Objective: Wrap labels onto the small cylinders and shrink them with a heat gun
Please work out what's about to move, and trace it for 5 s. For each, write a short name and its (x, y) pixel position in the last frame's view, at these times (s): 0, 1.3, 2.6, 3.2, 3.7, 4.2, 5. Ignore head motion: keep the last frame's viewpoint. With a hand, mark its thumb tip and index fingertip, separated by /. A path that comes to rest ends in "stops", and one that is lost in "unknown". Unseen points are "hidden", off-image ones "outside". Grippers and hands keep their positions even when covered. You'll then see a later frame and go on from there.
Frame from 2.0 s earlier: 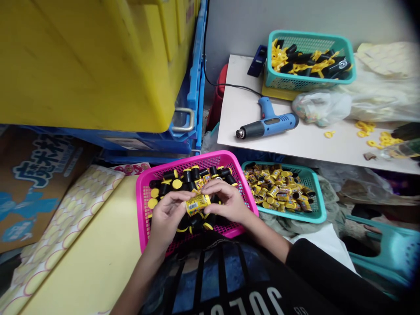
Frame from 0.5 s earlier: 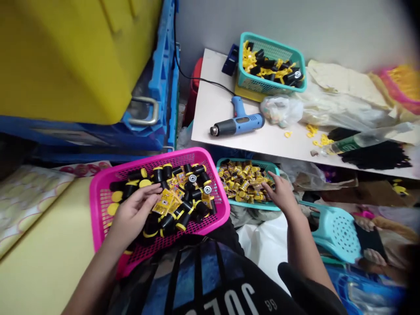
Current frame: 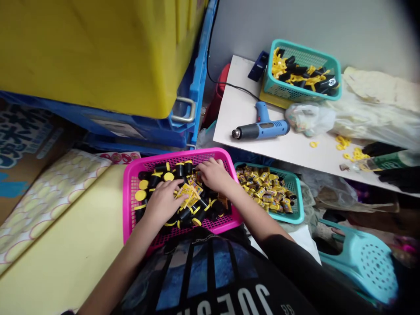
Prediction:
black cylinder with yellow cap: hidden hidden (176, 182) (176, 184) (173, 192) (177, 194) hidden
yellow printed label sleeve: hidden (188, 175) (163, 187) (167, 187) (168, 193) (172, 195) hidden
left hand: (187, 193)/(184, 182) (192, 179)/(188, 164) (157, 188)/(164, 179) (159, 186)/(167, 179) (177, 196)/(175, 183) (180, 195)/(176, 180) (179, 183)/(180, 177)
right hand: (201, 174)/(197, 170) (193, 176)/(190, 165) (180, 187)/(181, 175) (180, 186)/(183, 177) (182, 183)/(170, 179) (185, 199)/(178, 181) (225, 177)/(220, 173)

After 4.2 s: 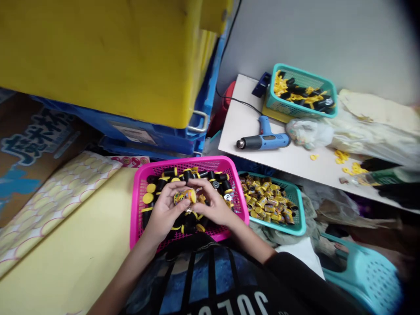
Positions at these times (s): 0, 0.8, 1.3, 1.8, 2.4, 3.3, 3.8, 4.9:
black cylinder with yellow cap: hidden hidden hidden (217, 171) (210, 182) (208, 183) (208, 175) (191, 194)
yellow printed label sleeve: hidden hidden hidden hidden (197, 170) (187, 181) (186, 182) (187, 196)
left hand: (189, 198)/(185, 184) (188, 187)/(187, 182) (191, 197)/(195, 190) (198, 186)/(200, 184) (192, 172)/(184, 169) (187, 183)/(178, 172) (179, 185)/(179, 180) (198, 199)/(195, 188)
right hand: (195, 202)/(187, 185) (230, 183)/(225, 180) (201, 174)/(198, 172) (212, 174)/(211, 166) (204, 176)/(200, 182) (193, 183)/(193, 184) (212, 178)/(209, 169) (200, 189)/(187, 185)

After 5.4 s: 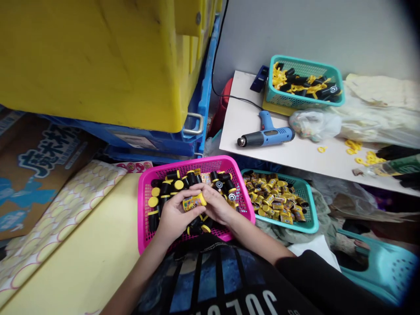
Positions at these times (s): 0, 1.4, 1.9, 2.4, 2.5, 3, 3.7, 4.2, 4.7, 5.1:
black cylinder with yellow cap: (194, 202) (219, 206) hidden hidden hidden hidden hidden hidden hidden hidden
yellow printed label sleeve: (192, 203) (216, 205) hidden hidden hidden hidden hidden hidden hidden hidden
yellow printed label sleeve: hidden hidden hidden hidden hidden (198, 191) (185, 196) (159, 195) (158, 196) (165, 196)
left hand: (204, 206)/(200, 194) (223, 212)/(217, 187) (191, 198)/(193, 188) (186, 200)/(185, 195) (186, 201)/(186, 196) (196, 192)/(191, 184) (195, 203)/(190, 181) (161, 197)/(154, 194) (159, 201)/(158, 191) (163, 197)/(165, 186)
right hand: (203, 192)/(192, 190) (224, 214)/(221, 201) (280, 192)/(281, 188) (194, 187)/(201, 188) (194, 193)/(199, 192) (208, 186)/(200, 184) (185, 197)/(188, 185) (171, 173)/(180, 171) (182, 179)/(180, 182) (166, 192)/(176, 196)

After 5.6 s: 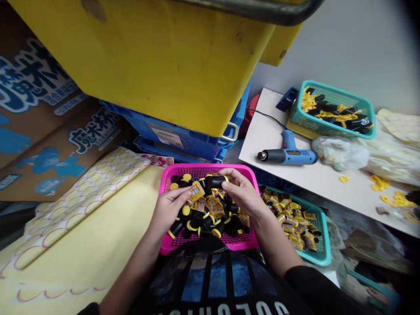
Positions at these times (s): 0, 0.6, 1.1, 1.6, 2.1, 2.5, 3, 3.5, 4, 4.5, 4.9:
black cylinder with yellow cap: (217, 182) (203, 195) (206, 201) (237, 207) hidden hidden hidden hidden hidden hidden hidden
yellow printed label sleeve: (196, 192) (195, 197) (201, 201) (234, 206) hidden hidden hidden hidden hidden hidden hidden
black cylinder with yellow cap: hidden hidden hidden hidden hidden hidden (220, 182) (228, 196) (224, 192) (223, 200) (225, 195)
yellow printed label sleeve: hidden hidden hidden hidden hidden hidden hidden (217, 210) (210, 209) (204, 202) (198, 201)
left hand: (193, 192)/(194, 187) (206, 199)/(203, 187) (213, 205)/(209, 193) (233, 203)/(224, 186) (201, 194)/(199, 188) (198, 199)/(200, 193) (195, 203)/(197, 204) (215, 201)/(216, 203) (207, 205)/(211, 203) (204, 203)/(205, 198) (197, 198)/(197, 191)
right hand: (220, 186)/(219, 175) (209, 201)/(209, 188) (214, 197)/(204, 193) (241, 215)/(237, 199) (293, 200)/(289, 196) (201, 177)/(210, 176) (215, 186)/(216, 177) (239, 176)/(222, 191) (216, 189)/(215, 190) (221, 189)/(217, 179) (222, 191)/(218, 179)

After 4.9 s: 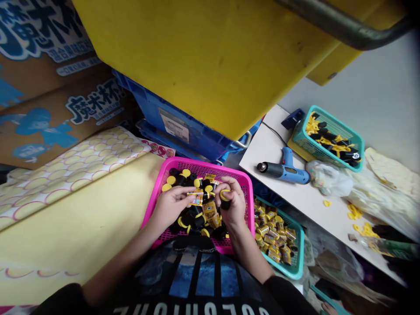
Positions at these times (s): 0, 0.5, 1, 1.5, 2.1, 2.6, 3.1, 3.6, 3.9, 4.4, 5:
black cylinder with yellow cap: (225, 199) (226, 189) (217, 199) (206, 203) (215, 201) hidden hidden hidden hidden hidden hidden
yellow printed label sleeve: (196, 199) (201, 195) (207, 199) (202, 204) (209, 201) hidden hidden hidden hidden hidden hidden
black cylinder with yellow cap: hidden hidden hidden hidden hidden hidden hidden (226, 184) (245, 191) (236, 204) (230, 204)
yellow printed label sleeve: hidden hidden hidden hidden hidden hidden hidden hidden (213, 177) (221, 192) (214, 192)
left hand: (196, 196)/(197, 189) (199, 191)/(199, 187) (203, 197)/(205, 192) (212, 211)/(212, 198) (214, 201)/(212, 192) (215, 200)/(215, 194) (196, 195)/(197, 192) (212, 175)/(213, 177) (215, 171)/(220, 166) (210, 198)/(213, 201) (212, 191)/(205, 182)
right hand: (223, 194)/(221, 181) (228, 194)/(227, 180) (217, 203)/(218, 192) (220, 198)/(204, 192) (228, 206)/(214, 192) (297, 233)/(295, 231) (210, 188)/(212, 180) (223, 184)/(222, 175) (250, 192)/(242, 186) (242, 185)/(221, 196) (222, 194)/(216, 200)

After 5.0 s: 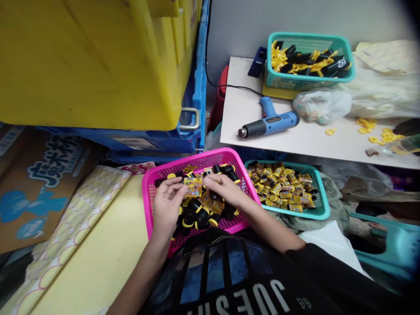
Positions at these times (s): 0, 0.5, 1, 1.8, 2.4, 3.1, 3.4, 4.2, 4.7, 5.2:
black cylinder with yellow cap: (213, 190) (211, 188) (207, 182) (197, 196) (196, 197) hidden hidden hidden hidden hidden
yellow printed label sleeve: (193, 186) (192, 191) (189, 191) (188, 198) (189, 198) hidden hidden hidden hidden hidden
yellow printed label sleeve: hidden hidden hidden hidden hidden hidden hidden (187, 177) (186, 192) (171, 200)
left hand: (189, 187)/(182, 181) (191, 191)/(185, 180) (182, 191)/(183, 186) (198, 200)/(194, 189) (195, 200)/(195, 192) (201, 192)/(201, 183) (178, 184)/(180, 181) (179, 180)/(177, 174) (184, 189)/(174, 177) (169, 198)/(164, 190)
right hand: (198, 185)/(200, 192) (196, 187)/(202, 195) (211, 187)/(206, 175) (204, 198)/(201, 186) (212, 185)/(197, 187) (310, 185)/(316, 180) (223, 170)/(225, 169) (193, 173)/(193, 176) (187, 183)/(191, 187) (189, 181)/(185, 175)

